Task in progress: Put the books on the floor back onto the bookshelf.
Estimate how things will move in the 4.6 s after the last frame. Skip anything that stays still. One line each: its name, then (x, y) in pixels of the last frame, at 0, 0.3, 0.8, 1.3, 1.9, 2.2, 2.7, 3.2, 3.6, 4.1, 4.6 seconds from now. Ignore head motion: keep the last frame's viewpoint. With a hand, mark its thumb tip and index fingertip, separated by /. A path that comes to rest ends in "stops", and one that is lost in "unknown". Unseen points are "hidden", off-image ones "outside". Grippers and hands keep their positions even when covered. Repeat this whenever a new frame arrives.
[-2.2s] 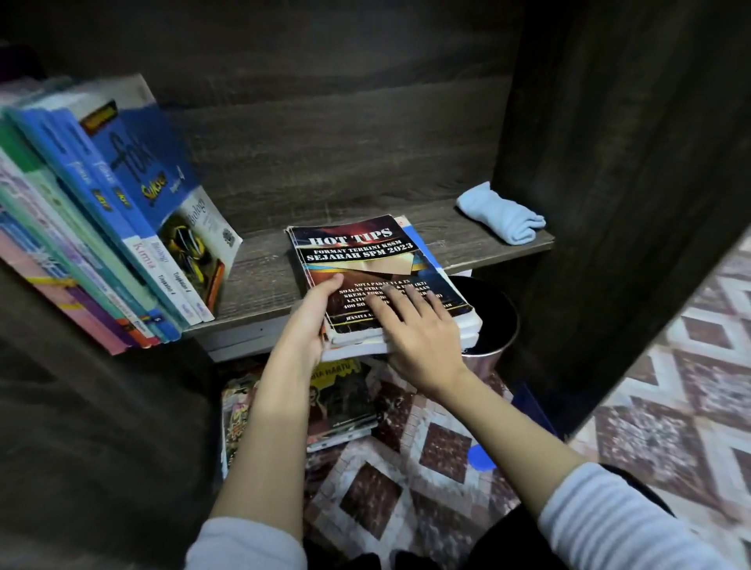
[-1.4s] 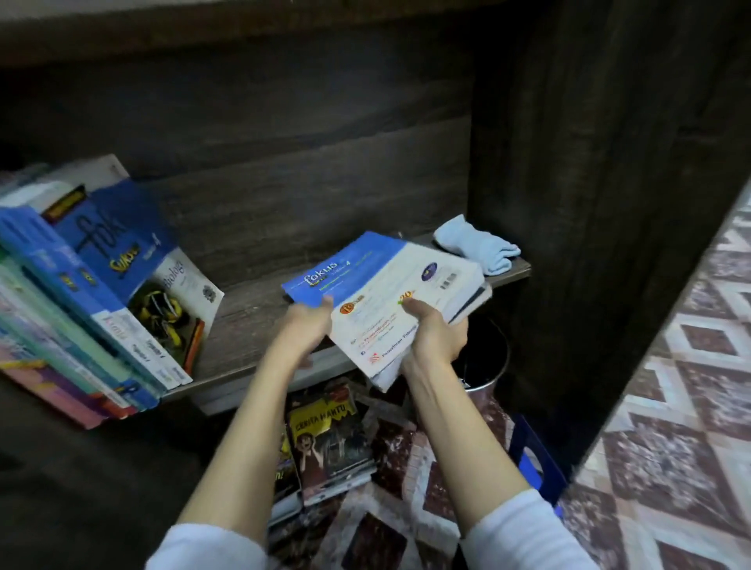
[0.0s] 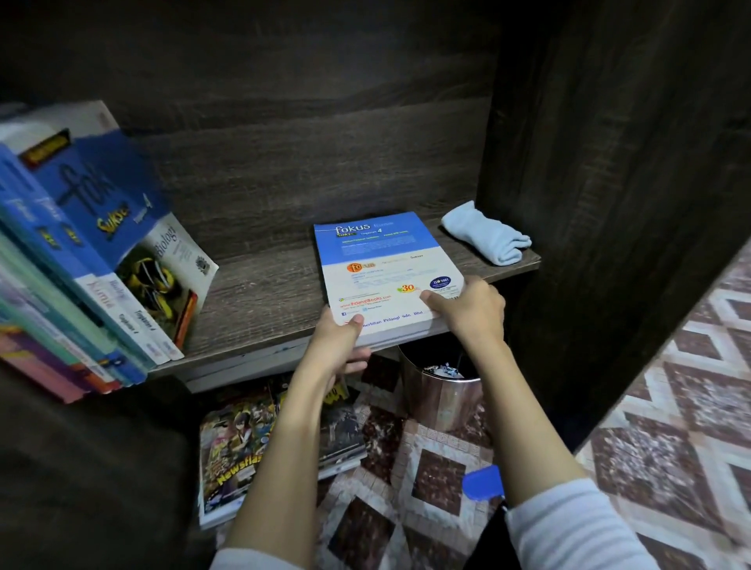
blue and white Fokus Kimia book: (387, 270) (388, 273) (380, 268) (368, 280) (329, 306) (315, 277) (98, 196) (72, 213) (79, 230) (82, 222) (92, 224)
left hand: (357, 312)/(351, 303) (358, 314)/(354, 304) (359, 313)/(353, 305) (333, 326)/(334, 317) (277, 313)/(286, 329) (261, 296)/(275, 311) (161, 101)/(41, 54) (95, 234)/outside (92, 225)/outside (101, 207)/(14, 126) (117, 235)/(18, 113)
right hand: (422, 288)/(458, 286) (422, 291)/(457, 280) (417, 286)/(446, 276) (424, 288)/(449, 273) (362, 307)/(360, 303) (356, 293)/(359, 259) (204, 320)/(190, 236) (169, 348)/(141, 274) (176, 391)/(180, 293) (186, 351)/(197, 306) (192, 347)/(197, 305)

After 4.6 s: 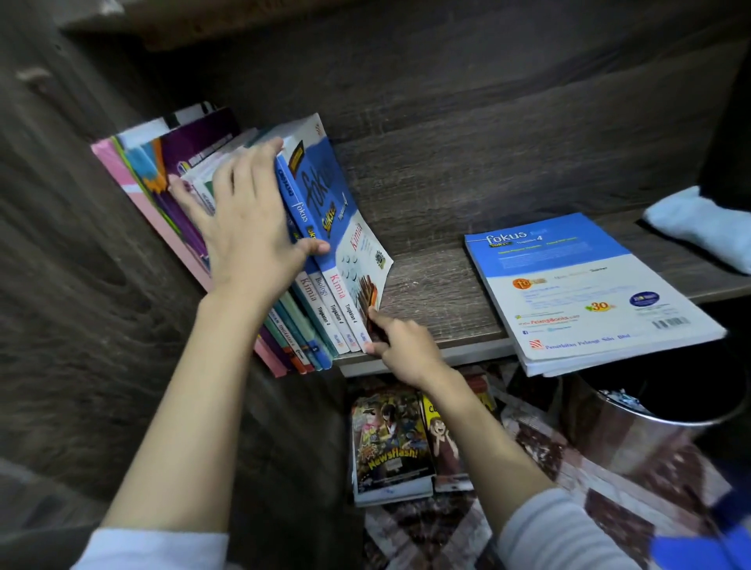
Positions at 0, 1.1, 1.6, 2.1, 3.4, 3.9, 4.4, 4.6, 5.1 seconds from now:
blue and white Fokus Kimia book: (337, 229) (332, 280) stops
blue and white Fokus Fizik book: (583, 290) (583, 290) (572, 288) (566, 298) (376, 196) (344, 226) stops
left hand: (328, 237)/(271, 135) (436, 285)/(406, 245) (526, 308)/(479, 316) (497, 307)/(492, 324) (384, 135)/(292, 79) (333, 231)/(276, 148) (343, 226)/(274, 123) (343, 220)/(283, 137) (332, 228)/(284, 141)
right hand: (367, 341)/(369, 301) (553, 275)/(554, 257) (627, 292)/(680, 290) (608, 300)/(631, 311) (390, 313)/(390, 245) (366, 338)/(351, 268) (367, 372)/(361, 282) (372, 361)/(374, 304) (367, 349)/(377, 295)

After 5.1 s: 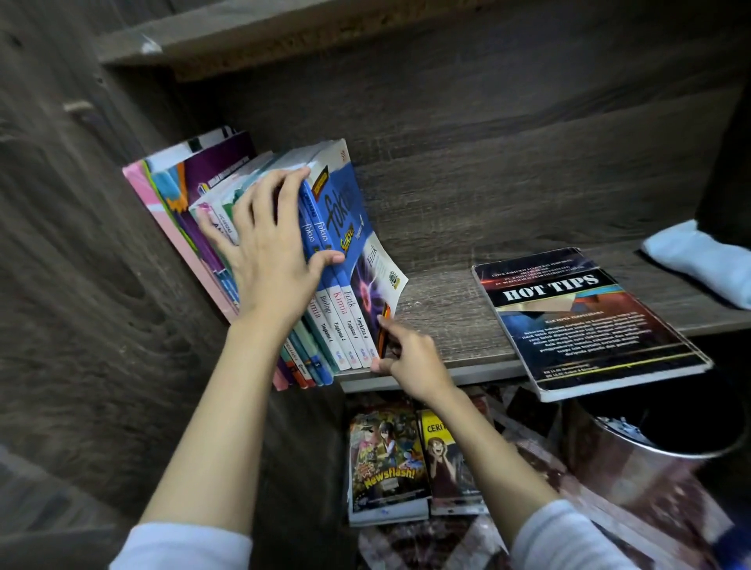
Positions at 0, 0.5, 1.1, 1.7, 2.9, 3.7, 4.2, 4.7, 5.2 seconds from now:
black Hot Tips book: (587, 322) (587, 322) (559, 320) (559, 326) (345, 248) (358, 264) (365, 250) (364, 248) (370, 242)
blue and white Fokus Fizik book: (354, 249) (355, 250) (366, 325) stops
left hand: (340, 249)/(298, 168) (338, 247)/(297, 169) (478, 313)/(467, 320) (521, 346)/(512, 360) (389, 194)/(307, 149) (343, 232)/(320, 182) (347, 220)/(321, 179) (329, 240)/(323, 174) (332, 237)/(318, 173)
right hand: (368, 366)/(380, 314) (369, 364)/(382, 317) (604, 315)/(639, 303) (602, 345)/(627, 346) (394, 352)/(388, 288) (380, 390)/(383, 308) (379, 361)/(385, 310) (385, 351)/(386, 306) (388, 347)/(391, 301)

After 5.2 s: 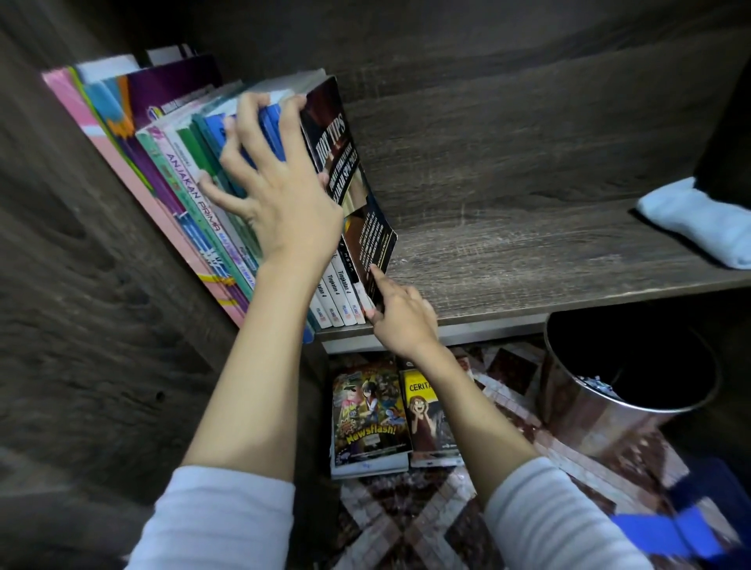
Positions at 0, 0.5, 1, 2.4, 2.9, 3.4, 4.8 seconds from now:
yellow and black Cerita Hantu book: (431, 414) (431, 414) (431, 414) (444, 405) (449, 407) (455, 407) (475, 407)
left hand: (311, 179)/(293, 100) (311, 196)/(288, 90) (393, 334)/(390, 325) (426, 408)/(400, 396) (430, 403)/(407, 398) (437, 414)/(407, 415) (450, 410)/(450, 426)
right hand: (372, 305)/(376, 257) (402, 307)/(393, 292) (483, 373)/(474, 382) (468, 420)/(469, 425) (473, 416)/(478, 425) (472, 422)/(479, 430) (491, 404)/(496, 414)

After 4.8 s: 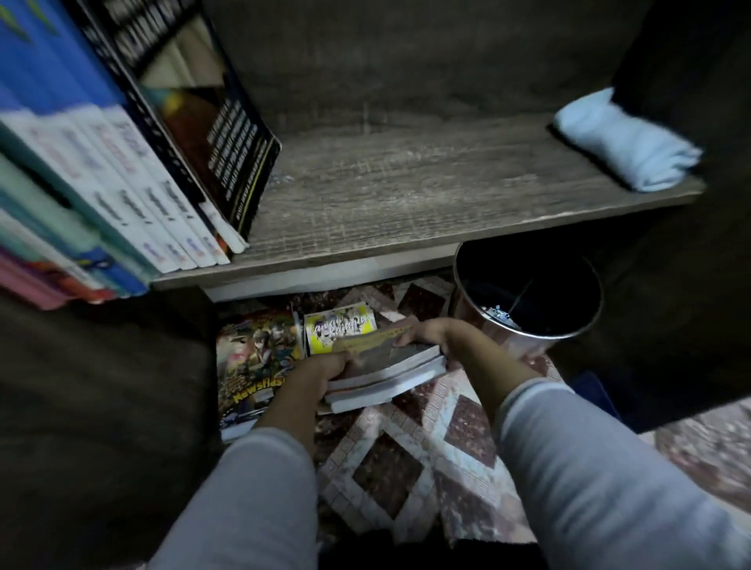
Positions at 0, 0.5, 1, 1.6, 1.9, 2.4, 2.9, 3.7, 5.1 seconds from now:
yellow and black Cerita Hantu book: (381, 350) (417, 404) (453, 351) (461, 254) (448, 238) (442, 229) (454, 100) hidden hidden
blue and purple comic book: (387, 389) (425, 460) (457, 444) (454, 354) (442, 339) (417, 330) (429, 248) (472, 185) (448, 181)
black and maroon comic book: hidden hidden (469, 480) (469, 360) (450, 337) (429, 326) (463, 220) (384, 186) (461, 188)
left hand: (355, 356)/(355, 374) (369, 379)/(377, 422) (372, 319)/(394, 349) (409, 236)/(432, 275) (397, 230)/(412, 266) (403, 222)/(426, 256) (463, 48)/(417, 120) (408, 236)/(424, 236) (394, 226)/(404, 234)
right hand: (398, 346)/(403, 357) (447, 379)/(461, 411) (486, 340)/(518, 358) (487, 259)/(497, 265) (474, 240)/(536, 196) (456, 336)/(462, 250) (501, 259)/(491, 144) (461, 202)/(483, 217) (466, 204)/(550, 166)

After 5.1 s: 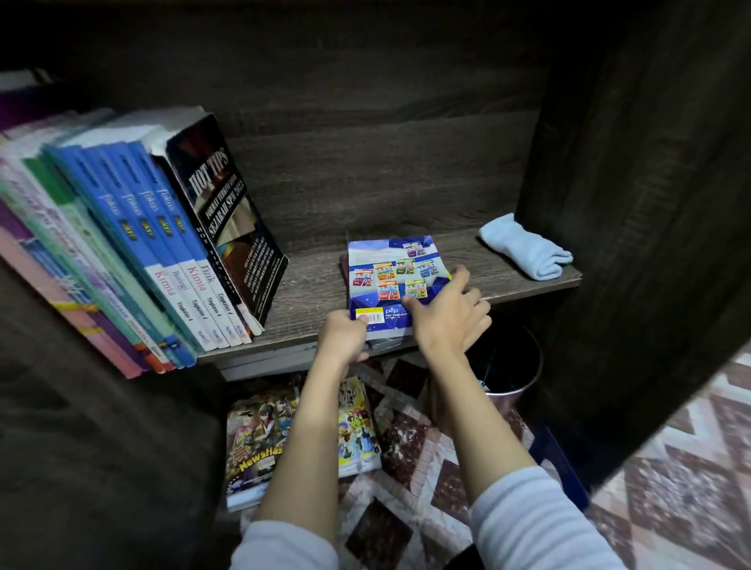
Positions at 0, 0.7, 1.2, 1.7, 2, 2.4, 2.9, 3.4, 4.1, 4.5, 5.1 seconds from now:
blue and purple comic book: (395, 282) (337, 241) (220, 235) (200, 220) (198, 216) (202, 219) (230, 199) stops
black and maroon comic book: (345, 268) (345, 268) (345, 268) (345, 268) (345, 268) (345, 268) (345, 268) (397, 289) (379, 275) (313, 241) (251, 231)
left hand: (363, 313)/(369, 318) (301, 298)/(306, 286) (274, 208)/(233, 141) (265, 236)/(240, 177) (252, 216)/(217, 160) (222, 205)/(206, 155) (334, 266)/(311, 244) (379, 319)/(368, 328) (329, 312)/(326, 296) (288, 199)/(261, 168) (244, 239)/(220, 180)
right hand: (409, 296)/(461, 270) (368, 270)/(389, 248) (274, 316)/(281, 273) (263, 304)/(272, 259) (267, 292)/(268, 245) (265, 316)/(266, 250) (415, 284)/(423, 267) (429, 303)/(453, 293) (390, 302)/(402, 280) (326, 296)/(334, 255) (272, 327)/(266, 266)

